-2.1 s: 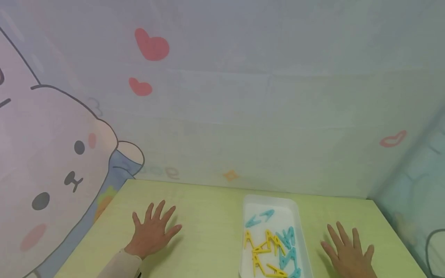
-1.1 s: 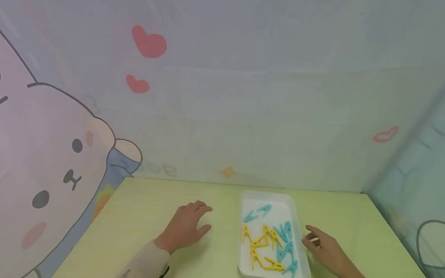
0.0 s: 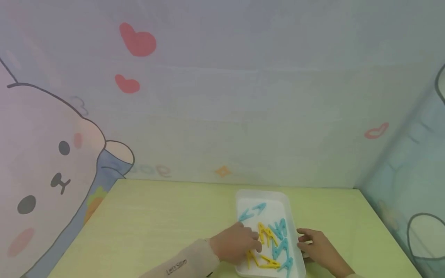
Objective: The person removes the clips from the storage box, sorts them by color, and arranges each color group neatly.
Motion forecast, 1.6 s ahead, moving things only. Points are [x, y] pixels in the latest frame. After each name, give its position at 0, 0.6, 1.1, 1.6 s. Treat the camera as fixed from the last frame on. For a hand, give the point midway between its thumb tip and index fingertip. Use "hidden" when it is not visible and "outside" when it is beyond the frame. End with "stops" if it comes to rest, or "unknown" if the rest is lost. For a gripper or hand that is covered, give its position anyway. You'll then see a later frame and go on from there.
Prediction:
yellow clothes clip: [251, 259] [253, 262] [254, 257] [254, 245]

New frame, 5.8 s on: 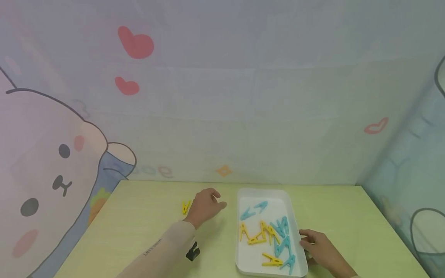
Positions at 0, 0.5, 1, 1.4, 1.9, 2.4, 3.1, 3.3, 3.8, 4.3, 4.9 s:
yellow clothes clip: [257, 239] [257, 239] [257, 239] hidden hidden hidden [255, 231] [253, 231] [248, 226] [242, 218] [227, 213]
left hand: [222, 198] [243, 209] [254, 222] [255, 228] [253, 229] [253, 230] [250, 225] [248, 228] [246, 219] [239, 212] [225, 205]

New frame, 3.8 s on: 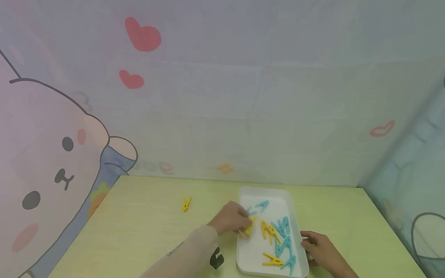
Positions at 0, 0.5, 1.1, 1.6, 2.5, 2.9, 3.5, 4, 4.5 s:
yellow clothes clip: [250, 225] [244, 217] [229, 212] [218, 207] [202, 203] [200, 204] [201, 203] hidden hidden
left hand: [247, 218] [241, 211] [227, 203] [217, 201] [198, 197] [196, 198] [196, 198] [201, 197] [222, 199]

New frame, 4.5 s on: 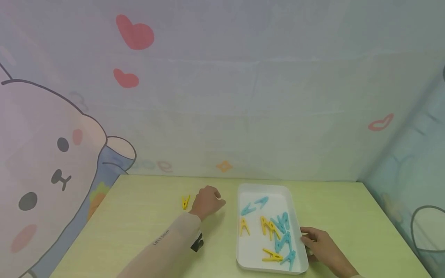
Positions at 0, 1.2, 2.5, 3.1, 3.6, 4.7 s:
yellow clothes clip: [273, 256] [273, 256] [276, 257] [276, 257] [277, 251] [266, 228]
left hand: [220, 197] [261, 229] [268, 250] [268, 250] [270, 245] [260, 221]

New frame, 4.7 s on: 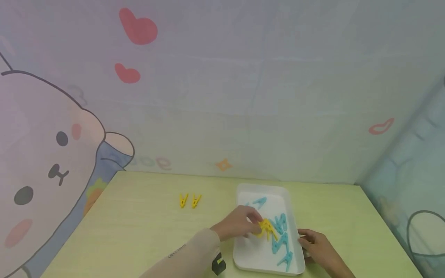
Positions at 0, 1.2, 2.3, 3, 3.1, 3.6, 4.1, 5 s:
yellow clothes clip: [263, 228] [225, 199] hidden hidden hidden hidden hidden [210, 202]
left hand: [258, 221] [223, 193] [210, 199] [210, 199] [210, 199] [212, 197] [231, 194] [253, 209]

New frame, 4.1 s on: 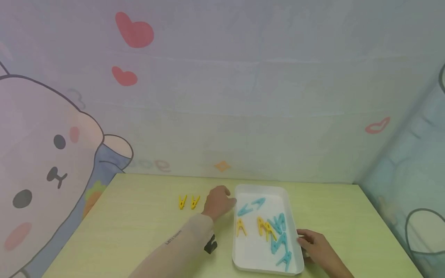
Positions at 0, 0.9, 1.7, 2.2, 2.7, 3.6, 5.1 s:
left hand: [230, 194] [252, 210] [255, 217] [255, 219] [257, 221] [258, 221] [255, 213]

